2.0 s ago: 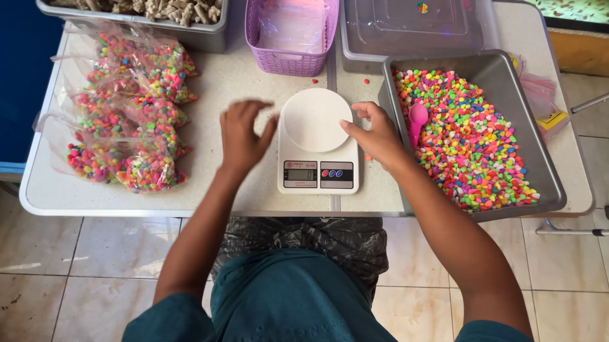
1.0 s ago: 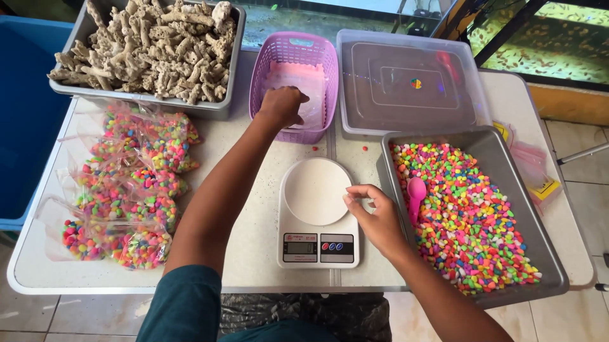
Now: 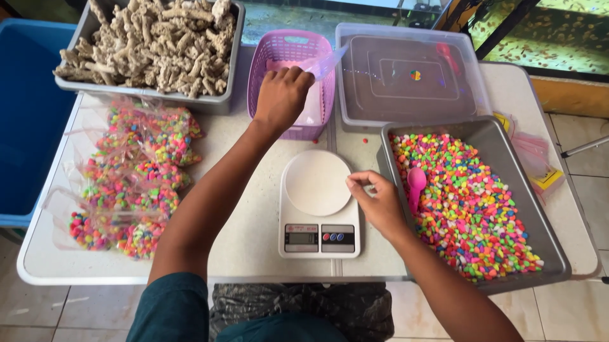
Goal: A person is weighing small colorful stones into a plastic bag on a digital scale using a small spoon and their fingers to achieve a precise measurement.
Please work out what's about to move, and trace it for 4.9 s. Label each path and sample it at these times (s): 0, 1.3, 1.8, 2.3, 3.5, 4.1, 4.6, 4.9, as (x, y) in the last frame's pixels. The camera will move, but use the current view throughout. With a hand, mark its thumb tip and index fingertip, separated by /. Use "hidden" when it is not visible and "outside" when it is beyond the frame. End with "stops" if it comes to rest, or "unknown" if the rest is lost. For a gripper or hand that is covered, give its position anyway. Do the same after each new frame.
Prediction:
clear plastic zip bag: (322, 66) (317, 185) (317, 184) (305, 163) (313, 158) (317, 157) (320, 162) (320, 162)
left hand: (308, 83)/(308, 81) (283, 185)/(283, 182) (285, 187)/(281, 178) (271, 178)/(264, 167) (283, 185)/(280, 176) (281, 187)/(278, 178) (278, 185)/(278, 176) (275, 184)/(279, 180)
right hand: (347, 183)/(348, 177) (350, 172)/(351, 164) (352, 170)/(352, 164) (366, 158)/(361, 155) (331, 202)/(329, 198) (330, 208)/(330, 204) (334, 208)/(333, 204) (334, 206)/(332, 198)

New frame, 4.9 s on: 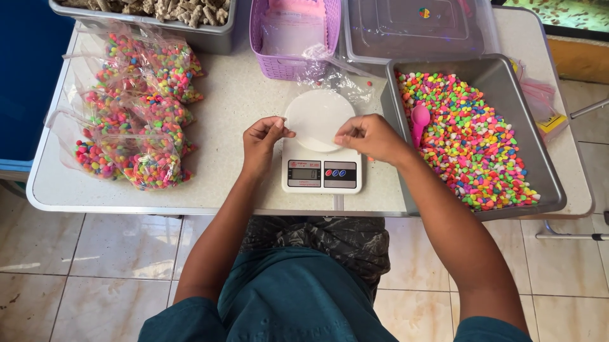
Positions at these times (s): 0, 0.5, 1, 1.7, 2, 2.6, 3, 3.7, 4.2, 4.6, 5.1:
clear plastic zip bag: (326, 99) (325, 93) (320, 99) (316, 110) (317, 123) (312, 111) (308, 103) (302, 98) (304, 101) (305, 104) (308, 104)
left hand: (281, 121)/(284, 119) (279, 120)/(282, 123) (280, 121)/(284, 124) (279, 122)/(283, 123) (274, 126)/(292, 127) (292, 130)/(294, 125) (291, 129)/(286, 121) (293, 135)/(263, 103) (298, 137)/(287, 113) (296, 137)/(287, 115) (302, 146)/(291, 117)
right hand: (340, 143)/(337, 137) (346, 128)/(346, 129) (341, 130)/(345, 130) (346, 120)/(351, 121) (350, 123)/(351, 127) (327, 152)/(329, 120) (332, 137)/(334, 110) (337, 134)/(332, 108) (338, 131)/(333, 114) (341, 122)/(333, 116) (336, 136)/(334, 115)

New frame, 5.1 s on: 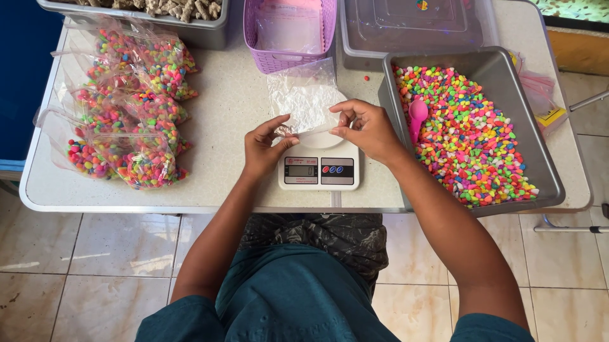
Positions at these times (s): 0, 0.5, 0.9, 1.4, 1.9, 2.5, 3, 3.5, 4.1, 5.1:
clear plastic zip bag: (304, 100) (308, 100) (307, 108) (303, 109) (307, 115) (308, 114) (306, 109) (311, 101) (308, 110) (307, 107)
left hand: (299, 142)/(287, 113) (290, 133)/(279, 115) (291, 131)/(287, 123) (290, 130)/(285, 128) (295, 135)/(292, 132) (292, 133)/(292, 131) (283, 127)/(282, 128) (290, 133)/(281, 139) (310, 123)/(308, 130) (315, 134)/(315, 139)
right hand: (333, 132)/(331, 111) (335, 125)/(336, 104) (333, 122)/(332, 102) (340, 120)/(333, 108) (329, 142)/(326, 120) (335, 127)/(333, 126) (339, 121)/(336, 120) (343, 115)/(336, 119) (325, 130)/(323, 137) (317, 140)/(316, 130)

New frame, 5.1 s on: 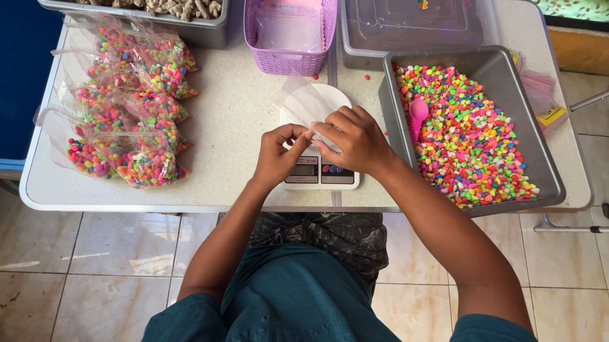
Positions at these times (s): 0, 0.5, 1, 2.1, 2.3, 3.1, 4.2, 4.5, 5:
clear plastic zip bag: (306, 106) (301, 114) (311, 110) (319, 124) (323, 138) (324, 138) (324, 151) stops
left hand: (314, 133)/(314, 138) (312, 134)/(313, 140) (314, 142)/(312, 147) (319, 154)/(314, 154) (319, 154)/(313, 156) (319, 156)/(314, 157) (311, 148)/(306, 151) (312, 147)/(305, 143) (313, 147)/(307, 146)

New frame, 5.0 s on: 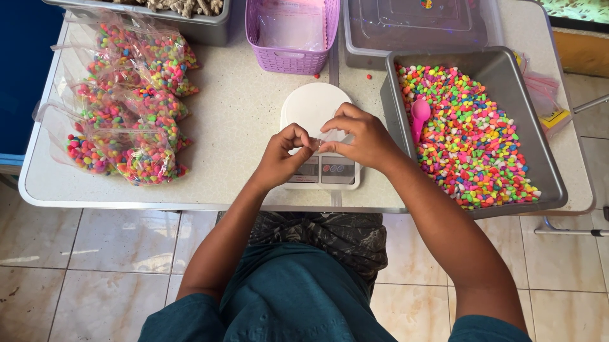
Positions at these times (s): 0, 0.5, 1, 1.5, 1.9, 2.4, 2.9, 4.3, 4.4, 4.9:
clear plastic zip bag: (324, 155) (324, 155) (324, 154) (325, 154) (322, 152) (322, 148) (326, 144) (325, 132) (325, 130) (324, 112)
left hand: (315, 147)/(309, 146) (320, 151)/(307, 144) (319, 153)/(305, 142) (319, 148)/(306, 140) (312, 137)/(302, 135) (315, 143)/(305, 134) (307, 139)/(313, 146) (302, 140)/(316, 128) (303, 139)/(316, 126) (302, 141)/(321, 123)
right hand: (320, 148)/(322, 132) (322, 143)/(329, 129) (321, 140)/(321, 125) (324, 143)/(322, 134) (326, 140)/(331, 136) (325, 136)/(338, 133) (322, 135)/(345, 139) (329, 129)/(347, 137) (329, 128)/(347, 135) (328, 122)/(328, 116)

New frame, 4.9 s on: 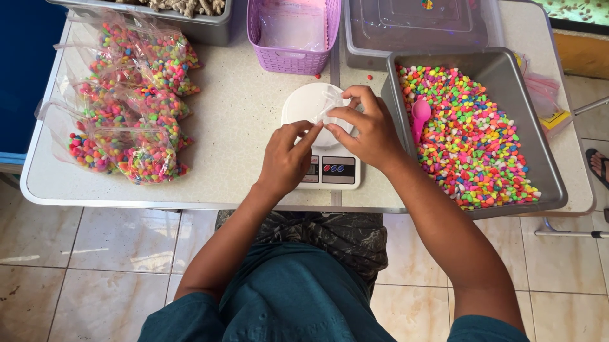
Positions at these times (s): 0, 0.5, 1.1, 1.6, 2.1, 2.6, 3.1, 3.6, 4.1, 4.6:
clear plastic zip bag: (325, 112) (326, 110) (323, 120) (321, 120) (318, 120) (320, 122) (319, 123) (317, 124) (319, 122) (321, 110)
left hand: (304, 140)/(323, 123) (301, 139)/(321, 120) (307, 146)/(322, 133) (294, 137)/(309, 121) (290, 140)/(307, 120) (298, 143)/(315, 122) (295, 142)/(314, 122) (284, 136)/(303, 117) (290, 139)/(310, 118) (293, 138)/(315, 116)
right hand: (330, 122)/(330, 116) (329, 124)/(328, 119) (336, 125)/(336, 126) (332, 127)/(336, 134) (329, 129)/(330, 132) (329, 132)/(331, 130) (325, 136)/(333, 129) (326, 128)/(331, 133) (318, 136)/(333, 133) (339, 115)/(325, 112)

